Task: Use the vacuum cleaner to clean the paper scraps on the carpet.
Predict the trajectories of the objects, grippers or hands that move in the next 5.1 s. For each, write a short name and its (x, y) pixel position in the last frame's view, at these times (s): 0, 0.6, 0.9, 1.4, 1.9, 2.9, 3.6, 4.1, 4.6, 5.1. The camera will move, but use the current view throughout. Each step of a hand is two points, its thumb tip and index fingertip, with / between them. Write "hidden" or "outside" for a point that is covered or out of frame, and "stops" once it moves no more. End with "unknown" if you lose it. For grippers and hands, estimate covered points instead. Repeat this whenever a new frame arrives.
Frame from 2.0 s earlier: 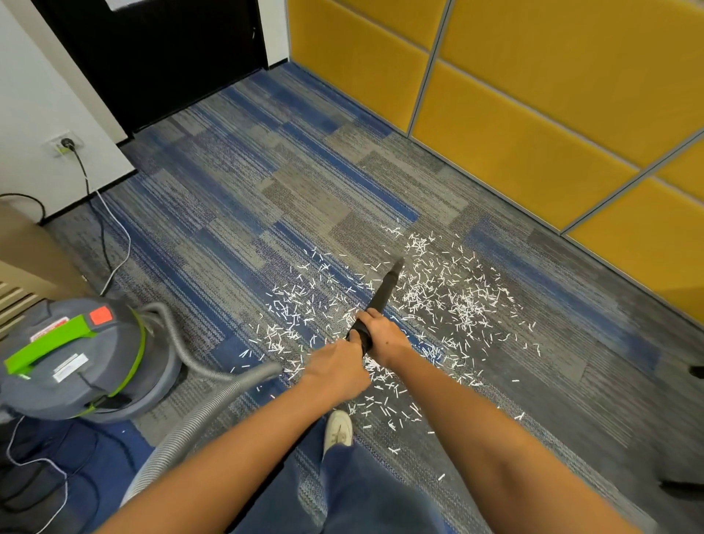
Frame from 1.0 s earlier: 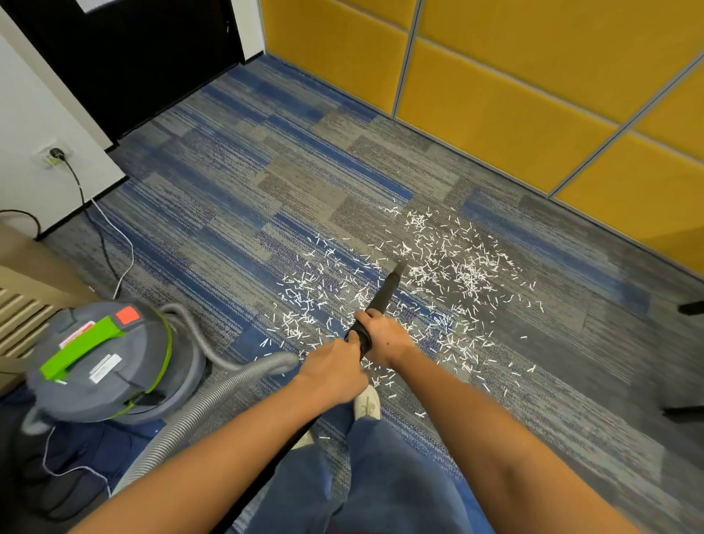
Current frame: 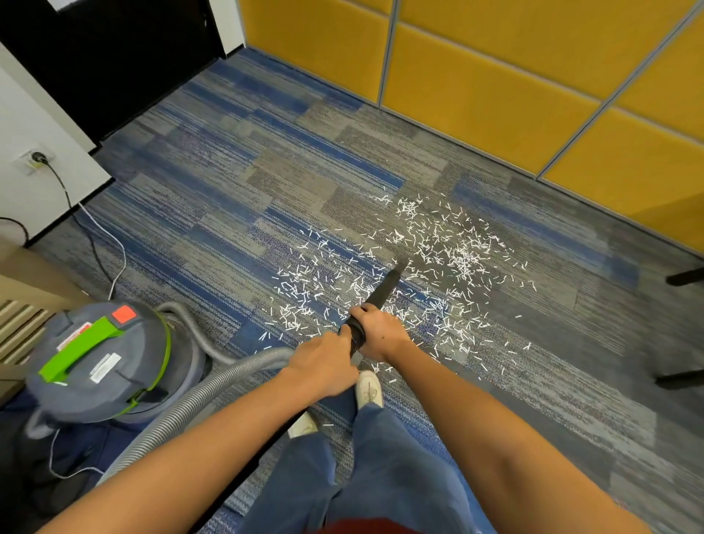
black vacuum wand with gray hose: (376, 299) (378, 315) (368, 304) (365, 285) (346, 258) (322, 258) (313, 263) (282, 274) stops
left hand: (348, 360)/(345, 325) (345, 373)/(346, 349) (337, 362)/(338, 337) (342, 341)/(339, 313) (336, 314)/(328, 287) (320, 312)/(305, 286) (313, 318)/(294, 287) (286, 336)/(269, 298) (279, 339)/(264, 301) (277, 326)/(266, 286)
right hand: (357, 339)/(349, 318) (363, 355)/(356, 328) (354, 343)/(346, 322) (356, 324)/(346, 302) (345, 299)/(330, 280) (323, 301)/(306, 287) (315, 307)/(296, 288) (288, 319)/(276, 305) (284, 320)/(273, 309) (284, 307)/(271, 296)

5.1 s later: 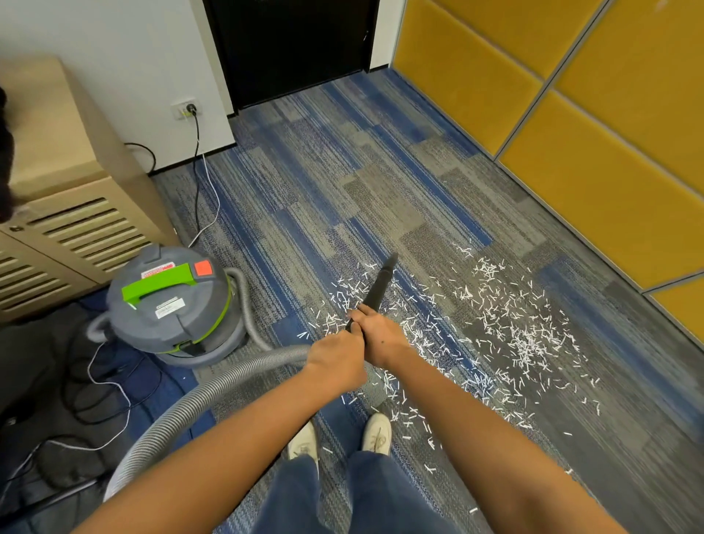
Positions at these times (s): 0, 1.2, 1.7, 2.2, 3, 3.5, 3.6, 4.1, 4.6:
black vacuum wand with gray hose: (372, 301) (349, 331) (326, 328) (304, 329) (326, 330) (328, 347) (341, 350) (345, 346) (373, 343)
left hand: (352, 357)/(354, 311) (313, 405)/(317, 364) (291, 401)/(294, 350) (273, 402)/(274, 352) (290, 403)/(294, 356) (286, 425)/(297, 372) (294, 426)/(305, 377) (301, 418)/(310, 373) (332, 411)/(340, 368)
right hand: (357, 335)/(348, 318) (329, 382)/(326, 358) (304, 380)/(301, 355) (288, 382)/(280, 353) (304, 384)/(299, 357) (305, 400)/(302, 370) (315, 401)/(311, 372) (317, 397)/(311, 366) (345, 391)/(337, 364)

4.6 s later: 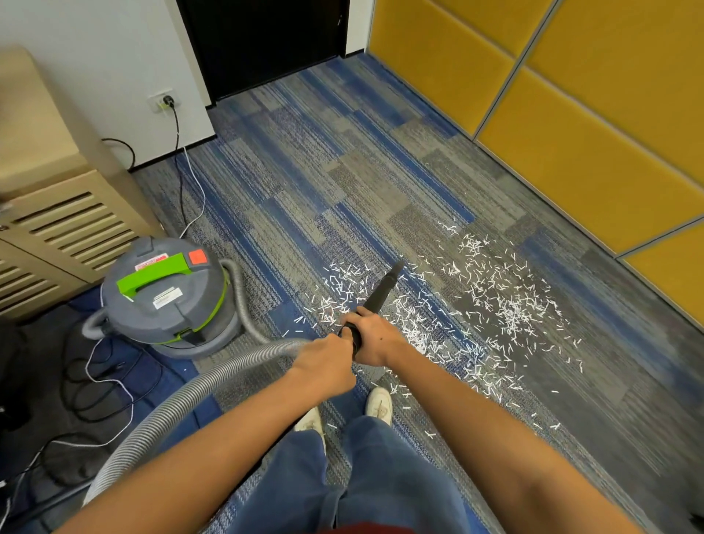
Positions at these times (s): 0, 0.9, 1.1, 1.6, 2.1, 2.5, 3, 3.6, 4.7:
black vacuum wand with gray hose: (374, 303) (397, 290) (409, 296) (390, 292) (390, 298) (408, 302) (418, 302) (417, 295) (440, 279)
left hand: (342, 363)/(345, 327) (368, 338)/(370, 317) (376, 342)/(379, 320) (356, 341)/(358, 318) (351, 349)/(356, 325) (370, 349)/(375, 325) (385, 351)/(387, 325) (387, 342)/(388, 319) (410, 321)/(409, 303)
right hand: (350, 351)/(341, 328) (369, 332)/(363, 310) (377, 336)/(373, 314) (360, 335)/(354, 316) (357, 342)/(356, 322) (374, 340)/(372, 320) (382, 344)/(381, 318) (386, 335)/(382, 316) (405, 318)/(399, 299)

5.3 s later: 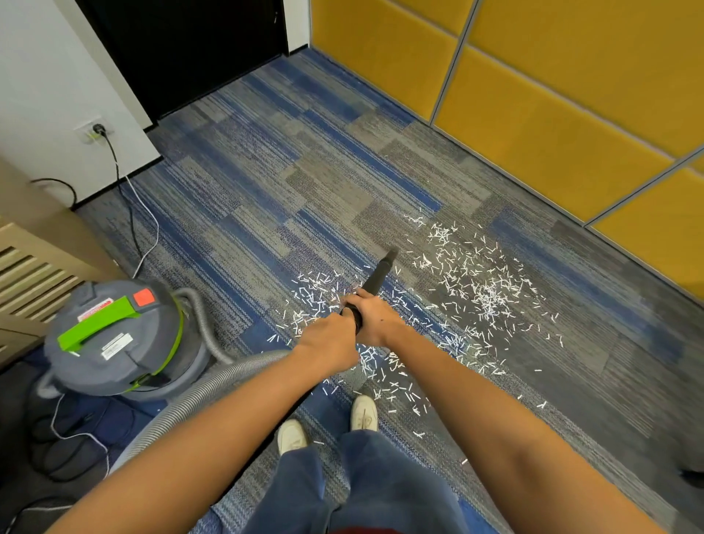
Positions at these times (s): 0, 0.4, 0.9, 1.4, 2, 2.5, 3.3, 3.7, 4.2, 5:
black vacuum wand with gray hose: (371, 286) (398, 282) (409, 255) (429, 258) (429, 257) (419, 222) (417, 204) (430, 205) (422, 203) (431, 183)
left hand: (349, 344)/(346, 318) (379, 335)/(375, 308) (397, 303)/(392, 282) (409, 305)/(406, 286) (415, 304)/(410, 283) (407, 263)/(401, 243) (402, 239)/(399, 215) (412, 238)/(409, 221) (409, 238)/(405, 222) (425, 215)/(419, 201)
right hand: (351, 332)/(343, 309) (374, 326)/(368, 306) (390, 295)/(381, 277) (400, 301)/(395, 283) (406, 293)/(397, 277) (398, 261)/(391, 245) (397, 237)/(393, 224) (405, 241)/(400, 229) (399, 243)/(394, 226) (413, 223)/(404, 207)

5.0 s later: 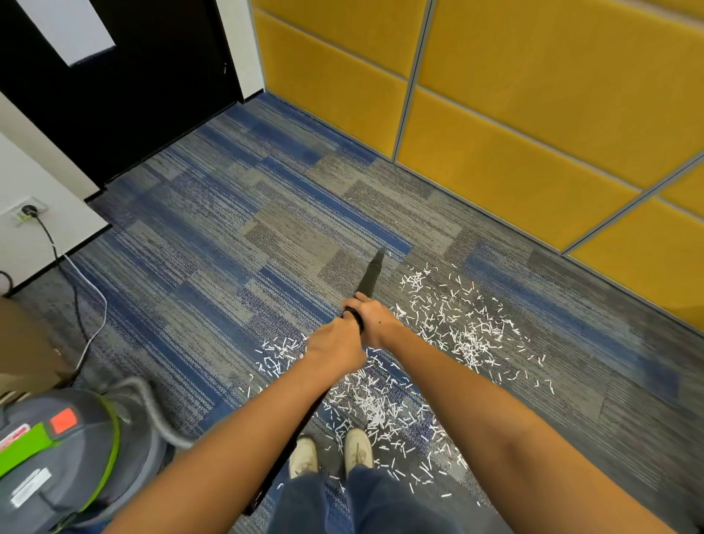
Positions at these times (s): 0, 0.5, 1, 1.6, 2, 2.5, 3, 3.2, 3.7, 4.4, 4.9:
black vacuum wand with gray hose: (364, 290) (413, 295) (410, 291) (452, 293) (436, 286) (422, 295) (420, 305) (416, 310) (407, 319) (393, 325) (402, 325)
left hand: (353, 345)/(348, 321) (394, 342)/(391, 321) (391, 336)/(387, 319) (436, 337)/(430, 320) (420, 331)/(415, 314) (399, 342)/(396, 324) (396, 354)/(393, 337) (385, 358)/(383, 343) (377, 372)/(376, 354) (361, 381)/(362, 362) (373, 380)/(373, 361)
right hand: (351, 332)/(342, 310) (388, 328)/(385, 308) (382, 330)/(378, 308) (426, 327)/(419, 307) (407, 322)/(403, 302) (393, 336)/(386, 314) (388, 346)/(383, 322) (384, 348)/(376, 327) (377, 359)/(372, 337) (366, 364)/(361, 347) (373, 365)/(366, 343)

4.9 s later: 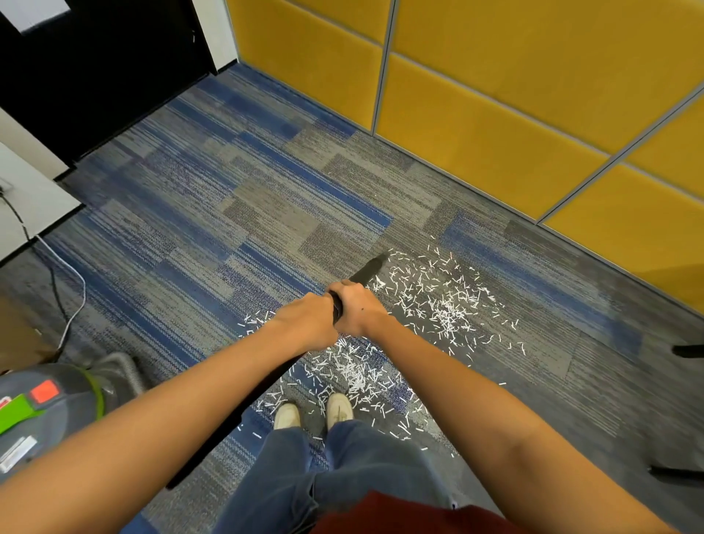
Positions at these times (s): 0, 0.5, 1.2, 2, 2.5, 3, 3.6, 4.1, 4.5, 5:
black vacuum wand with gray hose: (357, 280) (369, 280) (380, 268) (391, 274) (377, 281) (355, 299) (347, 319) (355, 339) (318, 345) (315, 361)
left hand: (326, 327)/(328, 312) (341, 329)/(341, 311) (351, 312)/(349, 304) (370, 318)/(368, 302) (346, 327)/(347, 312) (318, 355)/(322, 337) (304, 375)/(309, 356) (305, 395)/(312, 377) (265, 408)/(273, 386) (253, 419)/(264, 401)
right hand: (333, 320)/(327, 300) (345, 320)/(338, 302) (353, 308)/(347, 292) (366, 313)/(361, 294) (348, 322)/(344, 303) (326, 340)/(323, 320) (316, 357)/(314, 339) (321, 374)/(321, 352) (284, 381)/(285, 362) (280, 390)/(279, 370)

